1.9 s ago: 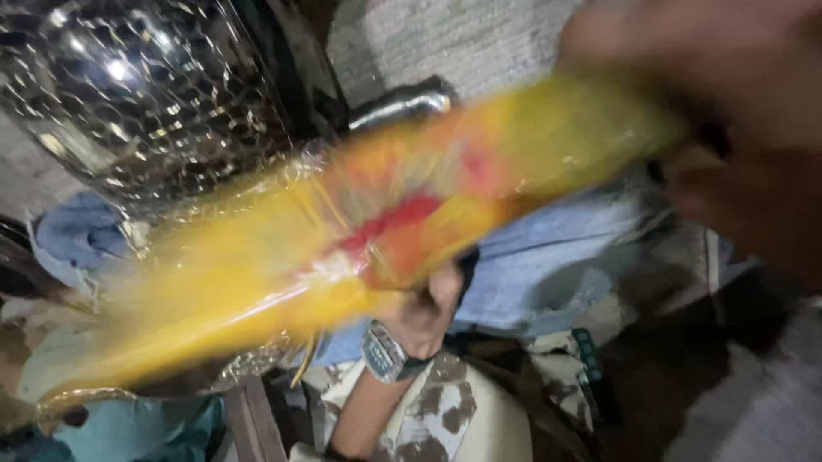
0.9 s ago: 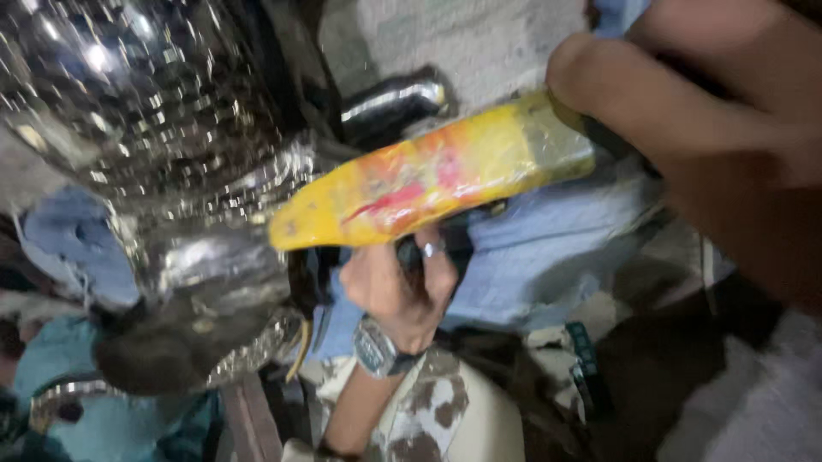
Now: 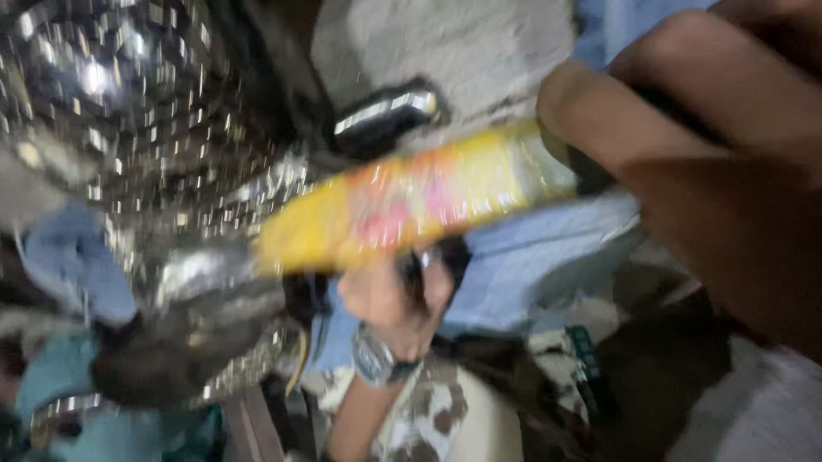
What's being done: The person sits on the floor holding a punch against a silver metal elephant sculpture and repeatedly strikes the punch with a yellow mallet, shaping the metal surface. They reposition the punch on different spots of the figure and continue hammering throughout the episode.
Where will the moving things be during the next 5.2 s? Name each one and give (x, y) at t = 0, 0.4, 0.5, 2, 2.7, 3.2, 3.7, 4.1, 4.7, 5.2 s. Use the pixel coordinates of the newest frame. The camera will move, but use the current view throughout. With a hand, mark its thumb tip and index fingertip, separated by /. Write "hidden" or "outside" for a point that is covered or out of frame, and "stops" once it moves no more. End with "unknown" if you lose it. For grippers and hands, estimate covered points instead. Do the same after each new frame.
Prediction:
yellow tape-wrapped mallet: (443, 190) (405, 120) (443, 112) (730, 217) (531, 146) (460, 225) (464, 181) (405, 258) (494, 170) (486, 199)
dark metal punch: (408, 269) (412, 253) (407, 244) (378, 216) (389, 218) hidden hidden hidden hidden hidden
left hand: (422, 242)/(404, 227) (423, 217)/(404, 199) (422, 214)/(392, 192) (417, 203)/(387, 195) (412, 195)/(396, 186) (445, 211)/(419, 168) (410, 209)/(399, 189) (412, 214)/(403, 201) (422, 219)/(408, 195) (423, 221)/(409, 196)
right hand: (605, 173)/(562, 120) (634, 160)/(606, 102) (653, 148)/(631, 90) (657, 223)/(702, 193) (613, 198)/(638, 136) (574, 199)/(561, 131) (591, 182)/(545, 107) (561, 179)/(542, 128) (595, 146)/(588, 102) (550, 173)/(532, 87)

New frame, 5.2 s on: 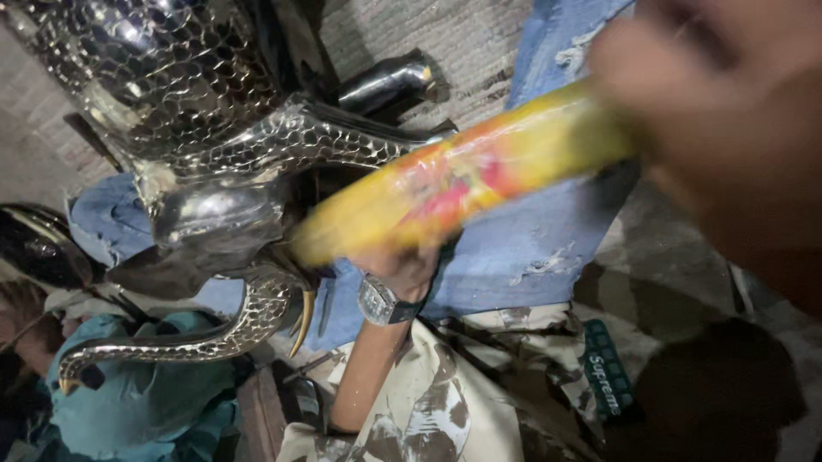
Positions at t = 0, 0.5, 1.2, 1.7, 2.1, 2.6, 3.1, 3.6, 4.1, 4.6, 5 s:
yellow tape-wrapped mallet: (482, 169) (480, 175) (496, 165) (506, 165) (503, 165) (505, 186) (820, 60) (700, 159) (617, 227) stops
dark metal punch: hidden hidden hidden hidden hidden hidden (434, 181) (454, 178) (442, 168) (453, 161) (466, 149)
left hand: (434, 219)/(420, 195) (435, 220)/(421, 195) (436, 218)/(420, 194) (433, 214)/(416, 189) (440, 203)/(423, 176) (435, 195)/(424, 171) (448, 161)/(446, 153) (458, 163)/(462, 152) (456, 154)/(448, 139) (464, 151)/(459, 140) (471, 147)/(468, 130)
right hand: (543, 142)/(517, 57) (595, 167)/(592, 97) (610, 144)/(600, 95) (624, 150)/(621, 86) (621, 150)/(625, 100) (624, 159)/(626, 103) (682, 159)/(754, 111) (612, 219)/(645, 187) outside outside outside

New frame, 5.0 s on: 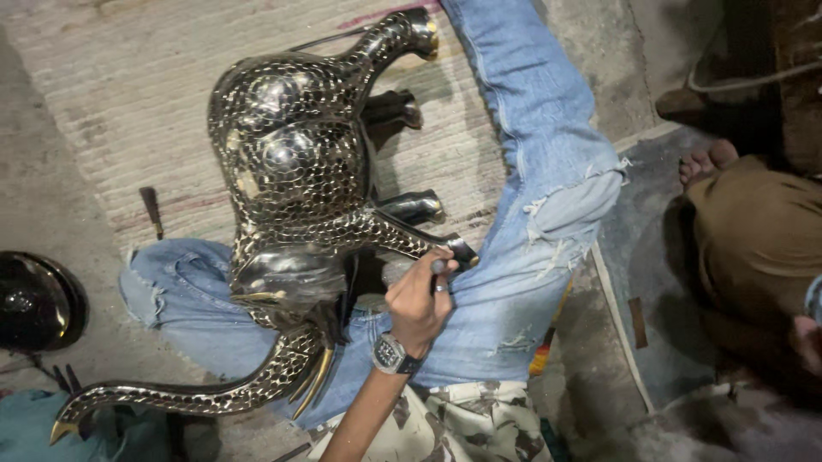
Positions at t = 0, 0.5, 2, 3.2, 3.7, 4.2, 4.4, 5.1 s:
yellow tape-wrapped mallet: (546, 340) hidden hidden (547, 344) (566, 310) (525, 249) (483, 250) (488, 266)
dark metal punch: (438, 267) (466, 254) hidden (405, 274) (410, 289) (399, 277) (390, 285) hidden
small blue tea cup: (814, 300) hidden (84, 193) (72, 208) stops
left hand: (441, 266)/(442, 253) (463, 259)/(464, 243) (254, 230)/(234, 217) (425, 269)/(419, 266) (418, 275)/(413, 266) (405, 273)/(412, 262) (400, 281)/(394, 270) (413, 287)/(399, 270)
right hand: (736, 259)/(770, 244) (671, 167)/(704, 140) (54, 226)/(54, 212) (543, 351)/(571, 332) (555, 344)/(570, 318) (572, 283)/(592, 236) (564, 270)/(548, 211) (551, 242)/(535, 211)

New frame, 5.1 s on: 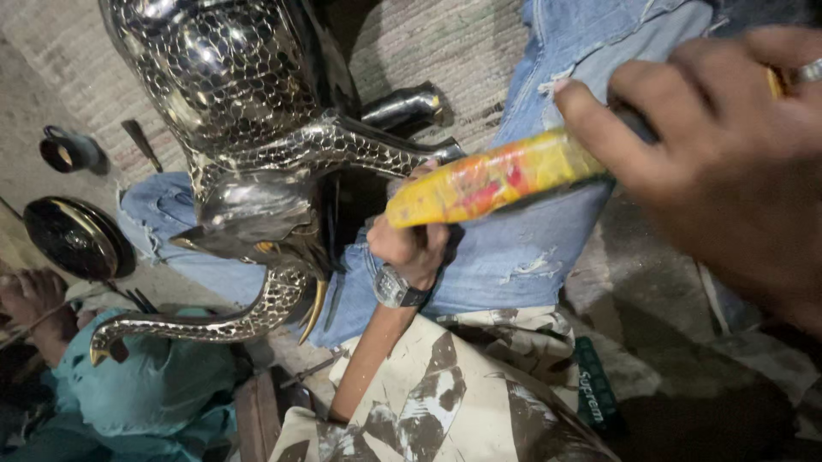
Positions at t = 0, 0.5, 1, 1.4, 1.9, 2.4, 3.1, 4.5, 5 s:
yellow tape-wrapped mallet: (520, 171) (527, 167) (531, 166) (529, 175) (535, 173) (544, 198) (537, 209) (532, 189) (537, 188)
left hand: (442, 201)/(424, 183) (439, 204)/(427, 194) (448, 209)/(430, 190) (450, 202)/(432, 179) (445, 204)/(440, 190) (449, 197)/(437, 171) (446, 189)/(440, 174) (456, 206)/(433, 189) (453, 208)/(435, 192)
right hand: (605, 129)/(578, 84) (642, 122)/(602, 83) (626, 122)/(599, 79) (610, 128)/(596, 90) (605, 144)/(593, 92) (610, 150)/(601, 105) (608, 131)/(586, 102) (601, 162)/(614, 132) (614, 155)/(618, 137)

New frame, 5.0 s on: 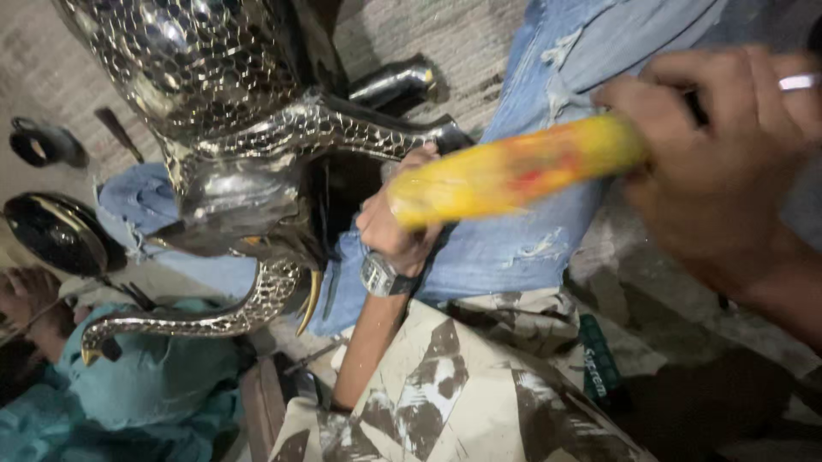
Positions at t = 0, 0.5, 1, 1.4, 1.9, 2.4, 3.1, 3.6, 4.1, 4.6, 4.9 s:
yellow tape-wrapped mallet: (539, 164) (553, 177) (773, 141) (780, 131) (706, 135) (789, 169) (601, 203) (644, 233) (609, 222) (609, 190) (592, 203)
dark metal punch: hidden hidden (304, 341) (416, 189) (394, 175) (429, 169) (437, 189) (438, 197) (443, 198) (443, 189) (445, 188)
left hand: (451, 188)/(432, 172) (462, 188)/(438, 168) (349, 318)/(316, 292) (440, 189)/(425, 167) (428, 172)/(408, 160) (447, 167)/(438, 147) (461, 178)/(440, 163) (446, 182)/(437, 163) (459, 187)/(442, 165) (452, 179)/(439, 163) (458, 185)/(440, 168)
right hand: (621, 126)/(625, 106) (621, 140)/(638, 115) (661, 186)/(704, 168) (658, 183)/(714, 156) (632, 198)/(671, 157) (690, 211)/(809, 177) (653, 206)/(662, 124) (667, 203)/(658, 138) (689, 200)/(679, 146) (696, 183)/(694, 140) (697, 180)/(679, 133)

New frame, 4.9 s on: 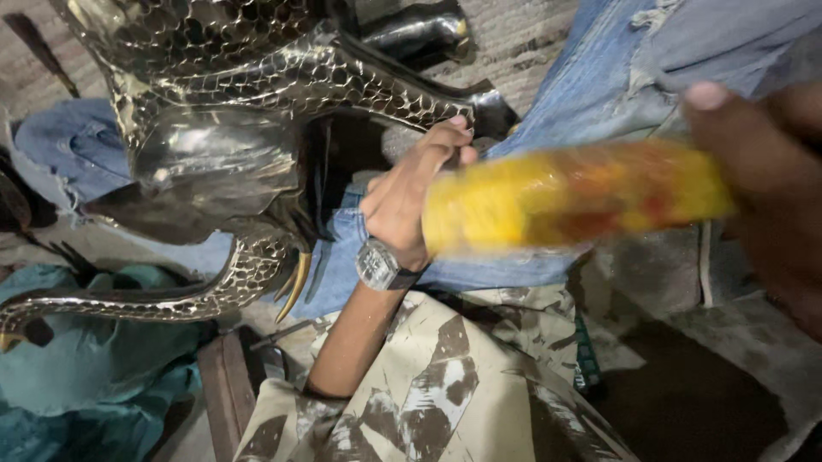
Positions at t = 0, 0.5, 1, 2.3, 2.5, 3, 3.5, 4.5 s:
yellow tape-wrapped mallet: (597, 193) (637, 230) (653, 232) (806, 112) outside outside (808, 75) (771, 93)
dark metal punch: (450, 162) (448, 175) (443, 173) (355, 208) (395, 146) (365, 213) (313, 308) (359, 117)
left hand: (462, 159)/(450, 138) (466, 153)/(447, 134) (453, 157)/(450, 133) (404, 169)/(374, 155) (420, 145)/(398, 112) (407, 188)/(382, 174) (373, 277)/(337, 247) (385, 117)/(367, 83)
right hand: (708, 179)/(702, 128) (713, 178)/(696, 121) (717, 175)/(699, 117) (732, 178)/(755, 133) (750, 183)/(773, 184) (726, 162)/(781, 87) (708, 112)/(798, 20) (726, 128)/(744, 102)

